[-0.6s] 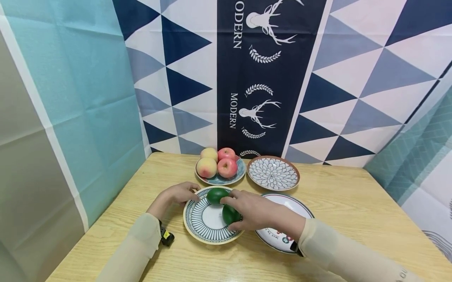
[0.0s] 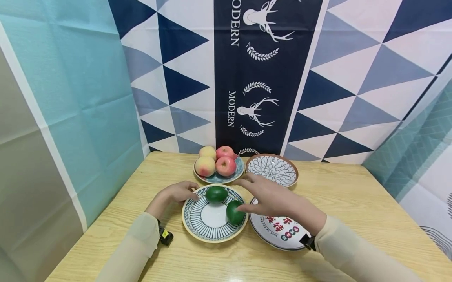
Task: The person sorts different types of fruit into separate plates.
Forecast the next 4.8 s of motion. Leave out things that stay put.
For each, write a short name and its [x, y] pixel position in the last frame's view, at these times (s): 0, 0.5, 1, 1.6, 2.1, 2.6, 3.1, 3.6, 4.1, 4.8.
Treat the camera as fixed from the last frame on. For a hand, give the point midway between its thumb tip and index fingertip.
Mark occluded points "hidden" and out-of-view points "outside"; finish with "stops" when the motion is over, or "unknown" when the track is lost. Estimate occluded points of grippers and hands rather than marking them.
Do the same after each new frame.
right hand: [241, 196] [261, 184] [277, 181] [289, 181] [297, 186] [301, 195] [302, 201] [301, 206] stops

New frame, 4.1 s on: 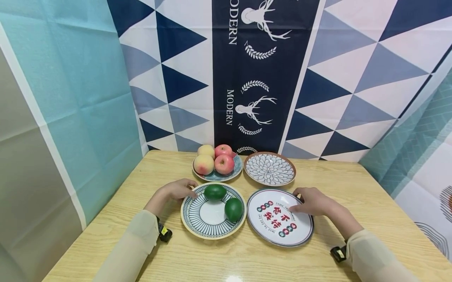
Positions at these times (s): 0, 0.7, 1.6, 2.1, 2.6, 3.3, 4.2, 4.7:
left hand: [206, 196] [206, 196] [203, 189] [201, 179] [209, 169] [226, 161] [241, 163] [243, 164]

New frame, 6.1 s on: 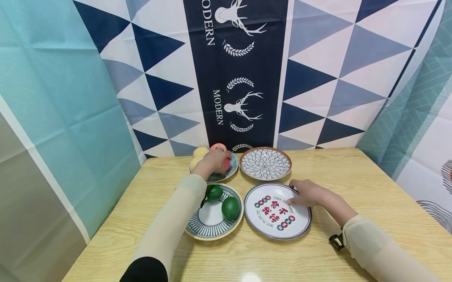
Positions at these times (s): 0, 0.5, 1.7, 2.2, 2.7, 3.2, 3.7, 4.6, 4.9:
red apple: [222, 164] [224, 164] [256, 169] [268, 186] [268, 196] [269, 199] stops
left hand: [236, 165] [238, 166] [270, 173] [282, 192] [280, 201] [282, 203] [286, 205] [291, 191] [289, 184]

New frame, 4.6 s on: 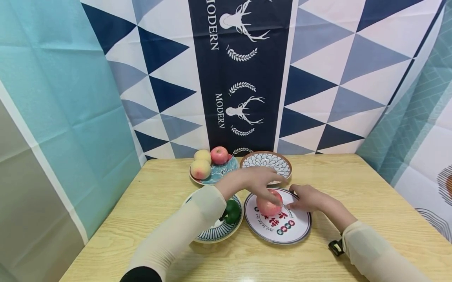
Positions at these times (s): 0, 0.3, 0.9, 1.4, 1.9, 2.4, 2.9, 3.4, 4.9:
left hand: [292, 195] [289, 187] [278, 171] [264, 162] [250, 155] [243, 153] [238, 151] stops

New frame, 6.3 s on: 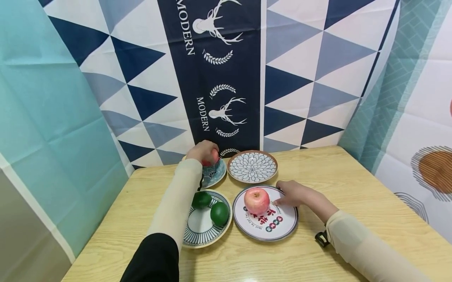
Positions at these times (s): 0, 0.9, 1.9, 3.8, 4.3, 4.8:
red apple: [211, 157] [217, 158] [229, 163] [268, 199] [274, 213] [275, 221]
left hand: [223, 157] [230, 160] [244, 166] [282, 204] [290, 219] [290, 227]
right hand: [284, 199] [283, 199] [283, 198] [277, 192] unknown

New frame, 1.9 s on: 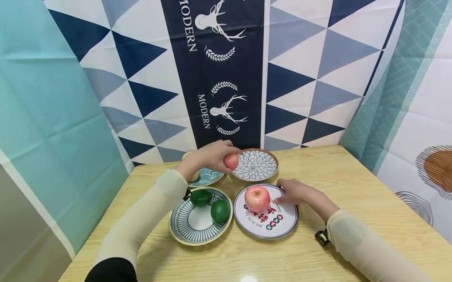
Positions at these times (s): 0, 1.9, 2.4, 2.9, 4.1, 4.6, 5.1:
red apple: [230, 161] [269, 197] [275, 211] [276, 219] [275, 222] [275, 221] [273, 217]
left hand: [245, 164] [284, 202] [291, 218] [291, 225] [290, 230] [290, 223] [272, 204]

